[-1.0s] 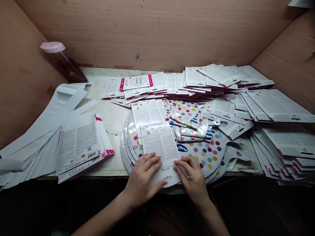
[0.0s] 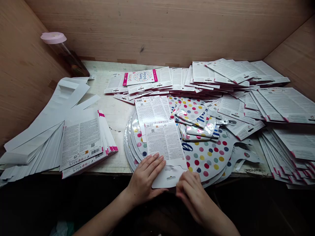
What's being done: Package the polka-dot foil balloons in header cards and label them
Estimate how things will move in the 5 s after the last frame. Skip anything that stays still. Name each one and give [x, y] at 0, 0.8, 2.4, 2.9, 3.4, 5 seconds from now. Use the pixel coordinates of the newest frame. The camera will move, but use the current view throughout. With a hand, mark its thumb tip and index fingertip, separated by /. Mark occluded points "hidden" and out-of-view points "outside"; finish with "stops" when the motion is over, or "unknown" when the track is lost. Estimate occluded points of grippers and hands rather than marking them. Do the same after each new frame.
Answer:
white header card sleeve: [166, 153] [166, 152] [172, 75] stops
pink-edged birthday balloon package: [140, 77] [140, 77] [138, 75] [133, 55] [117, 81] [117, 81]
white header card sleeve: [153, 110] [153, 110] [153, 110] [153, 110] [153, 114] [137, 168]
left hand: [168, 191]/[166, 162] [168, 192]/[163, 167] [148, 78]/[145, 71] [121, 59]/[123, 61] [141, 112]/[133, 102] unknown
right hand: [181, 190]/[180, 196] [178, 171]/[175, 174] unknown

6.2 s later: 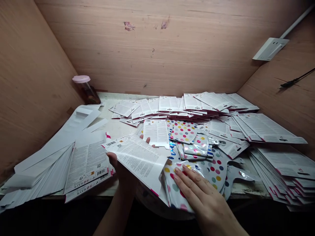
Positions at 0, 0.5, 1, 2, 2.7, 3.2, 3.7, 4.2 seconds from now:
white header card sleeve: [139, 164] [144, 171] [169, 179] [169, 169] [167, 163] [168, 170] [168, 171] [168, 168]
folded polka-dot foil balloon: [178, 187] [172, 205] hidden hidden hidden hidden hidden hidden
left hand: [107, 152]/[137, 135] [117, 157]/[144, 139] [158, 166]/[173, 157] [169, 195]/[173, 177] [163, 192]/[172, 181] [171, 215]/[171, 181] [171, 214]/[170, 181] [162, 197]/[166, 194]
right hand: [193, 200]/[176, 180] [184, 214]/[169, 196] [157, 186]/[150, 168] [194, 195]/[187, 189] [172, 200]/[165, 185] [183, 182]/[180, 183] [183, 192]/[182, 197] [185, 198]/[180, 193]

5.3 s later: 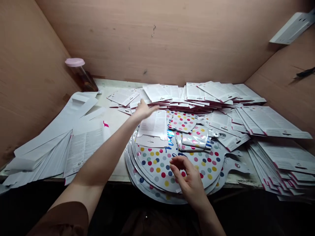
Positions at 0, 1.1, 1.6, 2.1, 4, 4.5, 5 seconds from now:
white header card sleeve: [153, 126] [151, 136] [128, 172] [120, 159] [151, 161] [164, 167] [164, 162]
left hand: [161, 107]/[148, 99] [146, 152]/[140, 144] unknown
right hand: [173, 165]/[172, 160] [179, 160]/[172, 154] [160, 174]/[152, 169] [176, 127]/[172, 116] [154, 172]/[153, 160] unknown

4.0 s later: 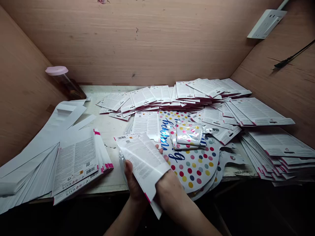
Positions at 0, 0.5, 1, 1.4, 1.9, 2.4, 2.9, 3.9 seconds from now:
white header card sleeve: [144, 167] [158, 170] [159, 165] [159, 165] [159, 164] [158, 163] [158, 159] [146, 98]
left hand: [129, 162]/[153, 146] [144, 163]/[157, 149] [155, 165]/[147, 147] [169, 214]/[165, 168] unknown

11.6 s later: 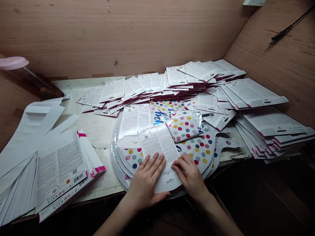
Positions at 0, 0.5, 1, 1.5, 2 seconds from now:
white header card sleeve: [160, 155] [163, 157] [157, 150] [157, 148] [109, 91]
right hand: [175, 164]/[174, 168] [191, 203]/[201, 208] [169, 168]/[170, 164] [173, 162]/[172, 159] [196, 158]/[193, 151]

